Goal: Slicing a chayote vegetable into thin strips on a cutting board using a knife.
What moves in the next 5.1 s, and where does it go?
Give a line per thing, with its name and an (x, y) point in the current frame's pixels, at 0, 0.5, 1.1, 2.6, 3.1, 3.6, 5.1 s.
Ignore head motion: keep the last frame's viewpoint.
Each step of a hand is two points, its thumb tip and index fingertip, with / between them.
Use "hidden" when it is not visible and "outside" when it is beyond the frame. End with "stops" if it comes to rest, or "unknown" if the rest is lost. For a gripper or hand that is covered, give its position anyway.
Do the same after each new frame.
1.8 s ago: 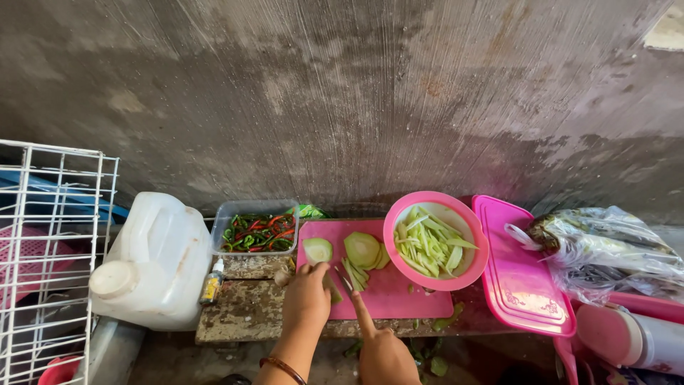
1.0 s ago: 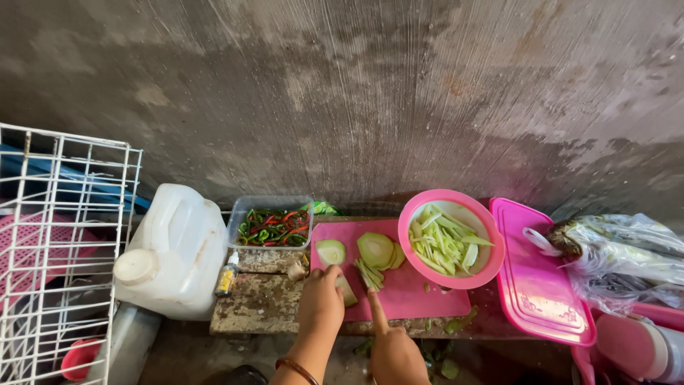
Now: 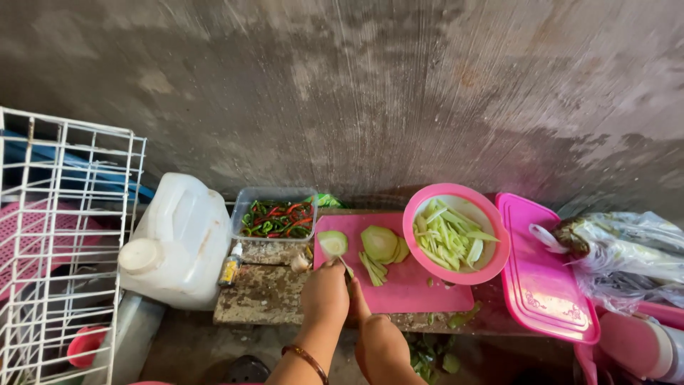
kitchen knife: (347, 271) (346, 274) (348, 273) (344, 275) (345, 277) (339, 275) (335, 282)
pale green chayote slice: (346, 283) (346, 284) (347, 282) (343, 287) (340, 287) (340, 290) (334, 291)
left hand: (339, 276)/(339, 274) (334, 274)/(337, 274) (335, 273)/(338, 274) (335, 277)/(336, 279) (331, 275)/(333, 279) (331, 279)/(332, 278) (324, 283)/(327, 282)

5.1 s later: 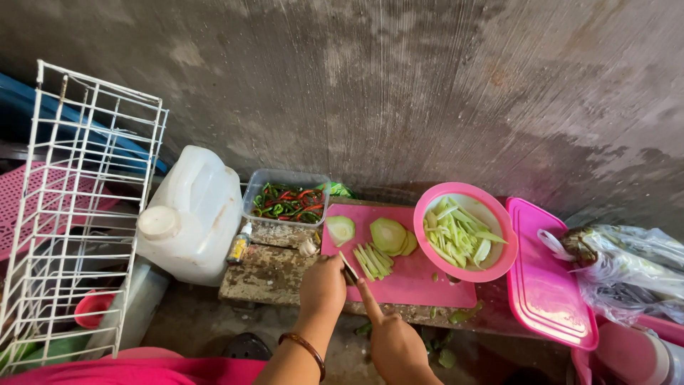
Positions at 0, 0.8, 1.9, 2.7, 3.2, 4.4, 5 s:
kitchen knife: (349, 268) (349, 263) (390, 287) (430, 275) (413, 280) (399, 276) (509, 268)
pile of thin chayote strips: (373, 261) (373, 261) (382, 263) (376, 265) (369, 259) (377, 240) hidden
left hand: (339, 269)/(342, 268) (342, 267)/(345, 267) (367, 274)/(382, 253) (365, 283)/(362, 245) (371, 265)/(340, 248) (378, 252)/(368, 232) (411, 235)/(406, 220)
right hand: (381, 339)/(370, 277) (386, 336)/(372, 275) (405, 311)/(418, 296) (454, 300)/(458, 290) (431, 308)/(438, 295) (412, 296)/(413, 290) (509, 278)/(517, 271)

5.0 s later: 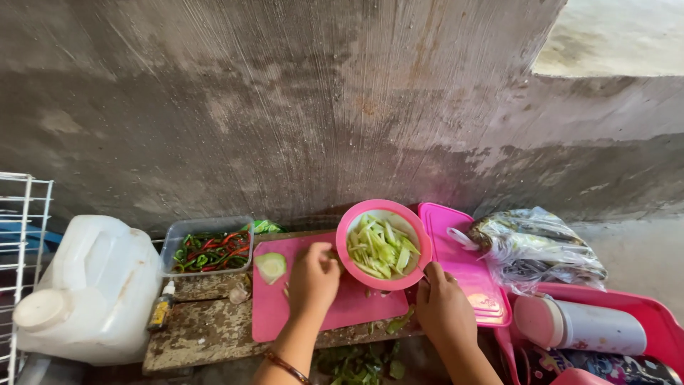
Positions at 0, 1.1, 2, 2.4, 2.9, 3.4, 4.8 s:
kitchen knife: (421, 274) (418, 268) (407, 240) (412, 238) (351, 251) (341, 262) (321, 309)
pale chayote end piece: (270, 266) (270, 266) (270, 266) (270, 266) (270, 263) (290, 292) (295, 303)
left hand: (333, 262)/(328, 248) (298, 280)/(289, 276) (354, 238)/(344, 237) (356, 235)/(353, 224) (287, 276)/(272, 246) (294, 282)/(270, 276) (286, 314)/(285, 294)
right hand: (422, 282)/(429, 275) (419, 279)/(427, 272) (416, 271)/(421, 266) (419, 271)/(421, 269) (364, 278)/(368, 273) (358, 293)/(362, 284) (367, 356)/(336, 313)

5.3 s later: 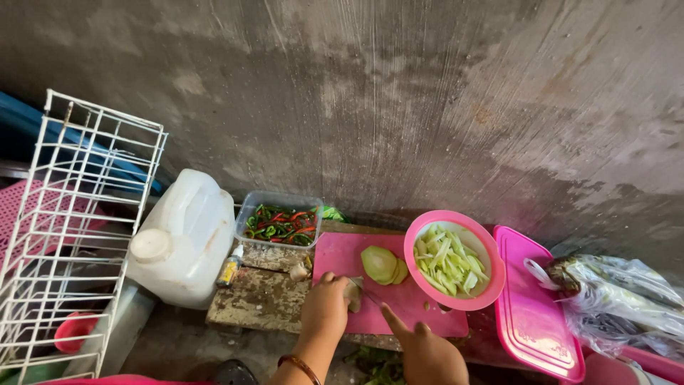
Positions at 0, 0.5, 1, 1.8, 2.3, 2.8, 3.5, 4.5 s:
kitchen knife: (371, 298) (367, 299) (364, 301) (351, 290) (349, 289) (347, 291) (349, 290) (368, 302)
left hand: (344, 300)/(344, 284) (337, 298)/(338, 287) (335, 299)/(336, 291) (332, 293)/(336, 291) (333, 295)/(334, 289) (334, 291)/(338, 291) (331, 292)/(334, 294) (333, 290)/(332, 295)
right hand: (414, 355)/(389, 307) (414, 355)/(387, 308) (410, 352)/(383, 304) (384, 336)/(361, 293) (384, 331)/(357, 288) (381, 331)/(357, 289) (383, 333)/(358, 289) (412, 349)/(381, 300)

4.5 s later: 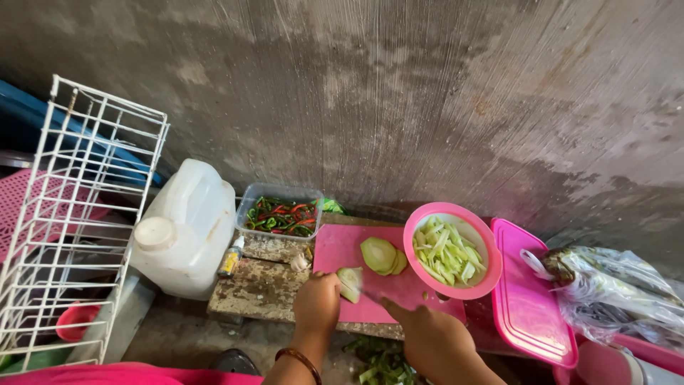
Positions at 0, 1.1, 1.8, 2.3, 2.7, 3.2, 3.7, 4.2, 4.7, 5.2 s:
kitchen knife: (371, 295) (377, 312) (349, 290) (377, 311) (386, 293) (385, 300) (378, 314) (373, 318) (389, 318) (500, 261)
pale chayote end piece: (349, 283) (350, 286) (348, 283) (348, 284) (354, 285) (357, 288) (359, 288) (358, 288) (362, 287) (464, 234)
left hand: (336, 284)/(335, 289) (334, 286)/(334, 290) (336, 286)/(332, 287) (336, 286)/(333, 284) (360, 308)/(340, 255) (354, 307)/(354, 271) (358, 303)/(350, 272) (350, 303)/(354, 278) (358, 295)/(358, 285) (467, 244)/(461, 224)
right hand: (413, 340)/(383, 293) (415, 345)/(384, 307) (386, 333)/(364, 291) (417, 345)/(389, 298) (405, 318)/(410, 311) (408, 323)/(408, 314) (398, 335)/(393, 328) (390, 340)/(382, 338) (407, 338)/(396, 333) (522, 301)/(510, 293)

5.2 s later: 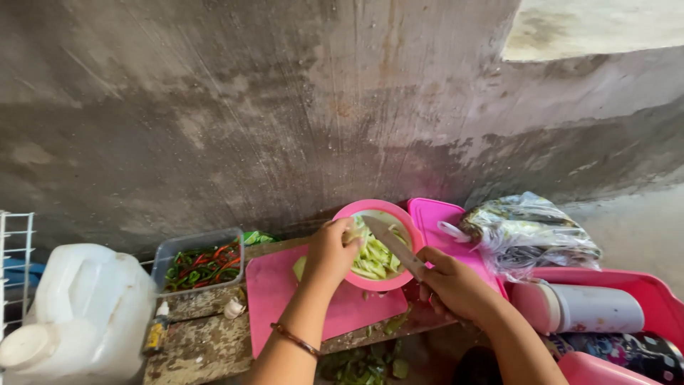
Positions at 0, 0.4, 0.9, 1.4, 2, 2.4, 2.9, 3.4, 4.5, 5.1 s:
kitchen knife: (393, 244) (431, 259) (406, 239) (320, 313) (300, 328) (303, 336) (342, 287) (391, 251) (342, 264) (323, 293)
stack of round chayote slices: (300, 267) (300, 267) (300, 267) (300, 267) (300, 267) (300, 267) hidden hidden (311, 260) (283, 296)
left hand: (360, 238)/(352, 221) (411, 246)/(422, 219) (349, 270)/(347, 228) (281, 323)/(270, 331) (279, 321)/(273, 315) (283, 320)/(272, 318) (322, 263)/(311, 255) (332, 238)/(331, 235) (305, 274)/(297, 266) (271, 304)/(260, 293)
right hand: (418, 274)/(410, 269) (434, 265)/(434, 256) (423, 266)/(424, 260) (343, 338)/(349, 331) (322, 352)/(325, 342) (319, 354)/(322, 346) (353, 310)/(360, 305) (405, 282)/(410, 273) (358, 301)/(362, 289) (339, 323)/(341, 308)

